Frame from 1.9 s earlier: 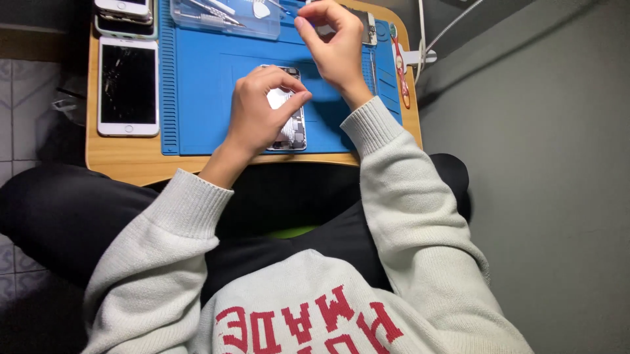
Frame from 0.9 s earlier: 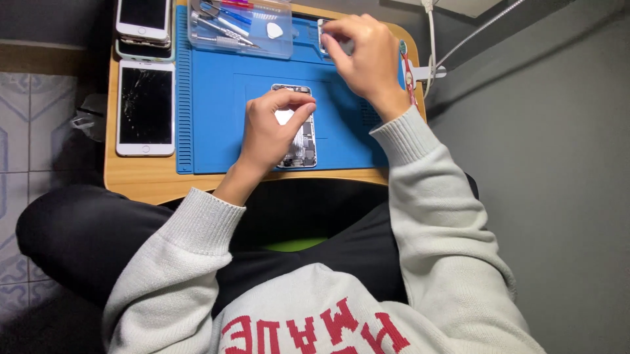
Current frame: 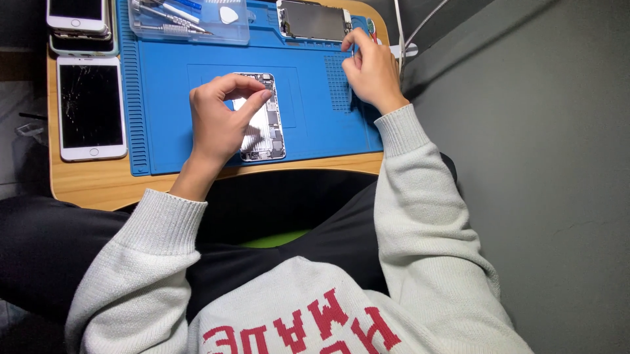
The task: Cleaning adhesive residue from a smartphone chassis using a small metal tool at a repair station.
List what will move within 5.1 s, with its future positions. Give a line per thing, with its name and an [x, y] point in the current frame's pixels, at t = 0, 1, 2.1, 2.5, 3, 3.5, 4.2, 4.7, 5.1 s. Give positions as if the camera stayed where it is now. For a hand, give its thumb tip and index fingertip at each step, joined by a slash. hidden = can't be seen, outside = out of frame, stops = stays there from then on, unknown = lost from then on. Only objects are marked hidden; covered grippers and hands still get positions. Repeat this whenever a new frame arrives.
curved metal tweezers: [352, 51] [328, 53] [314, 69] [314, 69] [312, 71] [311, 71] [309, 72] stops
left hand: [270, 91]/[266, 89] [275, 95]/[271, 95] [282, 101]/[275, 100] [281, 101]/[278, 97] [276, 98]/[273, 97] [272, 98]/[271, 102] stops
right hand: [355, 62]/[346, 55] [304, 65]/[305, 77] [292, 76]/[288, 87] stops

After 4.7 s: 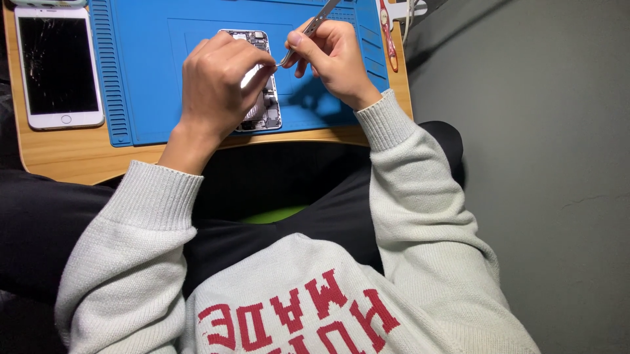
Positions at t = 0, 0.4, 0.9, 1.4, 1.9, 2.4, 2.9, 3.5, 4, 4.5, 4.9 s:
curved metal tweezers: [310, 29] [311, 30] [310, 29] [310, 30] outside outside outside outside [353, 14] [366, 3] [363, 9]
left hand: [271, 61]/[266, 65] [271, 61]/[266, 67] [270, 58]/[265, 67] [272, 64]/[266, 62] [268, 76]/[250, 49] [268, 79]/[253, 54] [268, 79]/[255, 54] [268, 78]/[254, 53] [276, 81]/[255, 47] [276, 70]/[257, 41] [278, 73]/[260, 46]
right hand: [289, 35]/[287, 51] [289, 35]/[287, 52] [288, 35]/[287, 51] [290, 34]/[287, 50] outside outside outside outside/[285, 1] [333, 6]/[331, 7] [363, 11]/outside [358, 26]/[357, 8]

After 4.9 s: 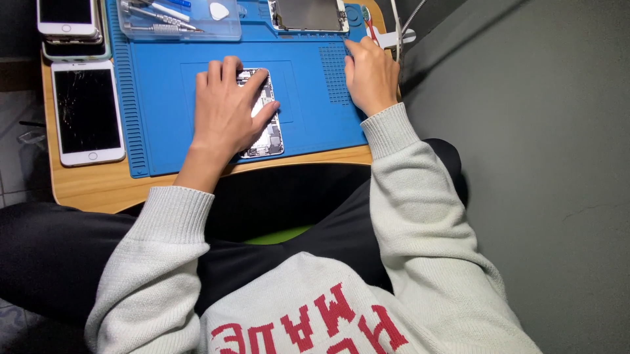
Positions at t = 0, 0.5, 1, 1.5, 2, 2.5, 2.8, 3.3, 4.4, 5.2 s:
small blue-handled screwdriver: [174, 3] [174, 3] [174, 3] [225, 20] [279, 38] [276, 38] [273, 45] [261, 47] [259, 54] [255, 57]
curved metal tweezers: [351, 45] [349, 54] [347, 64] stops
right hand: [349, 56]/[347, 40] [343, 56]/[343, 41] outside outside [285, 33]/[284, 25] [275, 49]/[277, 21] [273, 57]/[275, 29] [259, 60]/[265, 32] [256, 64]/[260, 41] [254, 56]/[248, 43]

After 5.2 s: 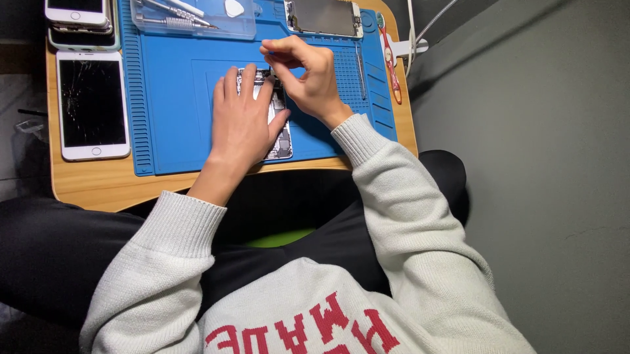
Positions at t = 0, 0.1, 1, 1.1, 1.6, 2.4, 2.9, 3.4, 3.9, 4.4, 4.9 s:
small blue-handled screwdriver: [270, 59] [270, 57] [272, 53] [270, 48] [272, 51] [275, 51] [275, 50] [276, 51] [288, 45] [292, 50] [299, 43]
left hand: [286, 110]/[267, 80] [287, 111]/[266, 82] [286, 109]/[267, 79] [286, 109]/[269, 74] [286, 110]/[268, 76] [287, 109]/[269, 76] [286, 110]/[270, 76] [286, 110]/[270, 77] [286, 109]/[270, 79] [274, 84]/[270, 78] [273, 79]/[273, 84]
right hand: [268, 57]/[263, 44] [266, 56]/[265, 45] [266, 49]/[260, 33] [271, 46]/[259, 30] [266, 50]/[260, 32] [270, 47]/[264, 26] [275, 50]/[269, 26] [276, 53]/[272, 27] [287, 43]/[294, 14] [287, 48]/[297, 16] [298, 37]/[305, 11]

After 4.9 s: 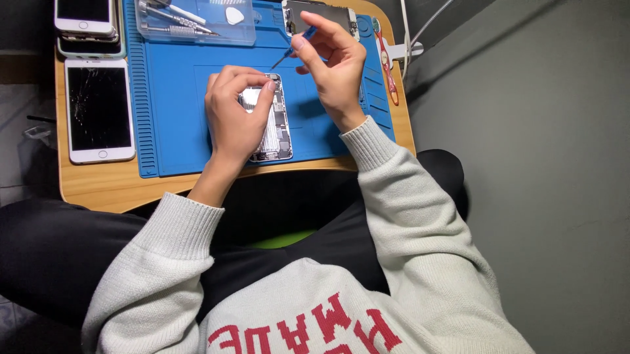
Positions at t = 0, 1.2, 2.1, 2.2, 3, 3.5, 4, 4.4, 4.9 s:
small blue-handled screwdriver: [296, 46] [186, 12] hidden hidden hidden hidden hidden hidden hidden
curved metal tweezers: [357, 75] [357, 75] hidden hidden [342, 49] [331, 61] [326, 64] stops
left hand: [272, 81]/[272, 86] [264, 73]/[264, 76] [278, 88]/[274, 93] [278, 88]/[274, 92] [282, 90]/[279, 95] [287, 91]/[281, 95] [289, 92]/[283, 94] stops
right hand: [295, 41]/[301, 16] [211, 2]/outside [353, 59]/[352, 47] [356, 58]/[352, 54] [327, 53]/[330, 42] [314, 65]/[311, 73] [309, 68]/[306, 71] stops

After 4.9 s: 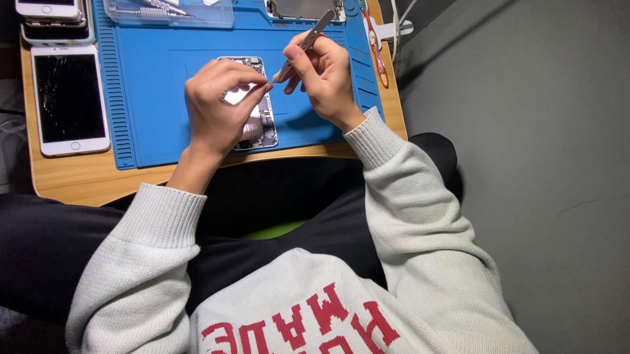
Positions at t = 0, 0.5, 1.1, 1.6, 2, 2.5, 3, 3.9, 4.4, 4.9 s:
left hand: [273, 81]/[265, 84] [272, 81]/[267, 83] [271, 79]/[265, 83] [268, 78]/[263, 83] [265, 76]/[262, 82] [262, 79]/[262, 83] [258, 76]/[261, 84] [257, 79]/[259, 84] [255, 77]/[259, 84] [260, 94]/[248, 71]
right hand: [288, 51]/[285, 54] [288, 52]/[285, 56] [285, 54]/[283, 58] [285, 53]/[283, 59] [283, 54]/[283, 63] [282, 54]/[281, 63] [282, 54]/[281, 65] [279, 58]/[279, 66] [279, 57]/[279, 65] [284, 48]/[282, 59]

